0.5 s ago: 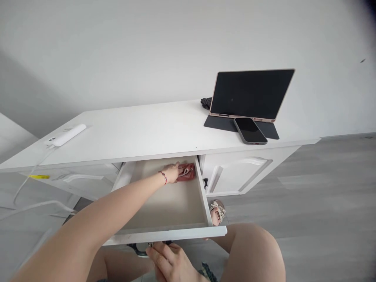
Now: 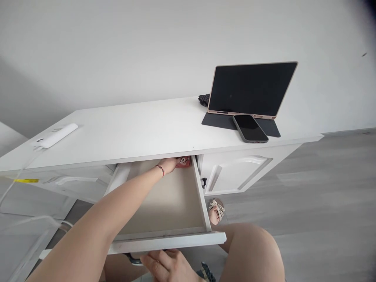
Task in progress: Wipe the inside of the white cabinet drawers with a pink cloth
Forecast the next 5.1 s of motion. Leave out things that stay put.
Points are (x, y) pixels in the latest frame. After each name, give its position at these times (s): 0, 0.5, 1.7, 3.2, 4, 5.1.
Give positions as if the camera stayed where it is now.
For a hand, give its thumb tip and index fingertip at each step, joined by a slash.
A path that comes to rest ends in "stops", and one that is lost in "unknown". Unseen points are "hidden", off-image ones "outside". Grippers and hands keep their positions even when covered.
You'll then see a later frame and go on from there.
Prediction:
pink cloth: (183, 162) (167, 191) outside (210, 245) (160, 248) (93, 258)
left hand: (180, 165)/(184, 157) (158, 196)/(165, 194) outside (203, 261)/(207, 243) (148, 259)/(161, 245) (115, 259)/(77, 261)
right hand: (155, 268)/(141, 256) (153, 270)/(141, 259) (147, 280)/(140, 263) (209, 247)/(208, 232) (211, 239)/(207, 231) (211, 235)/(206, 228)

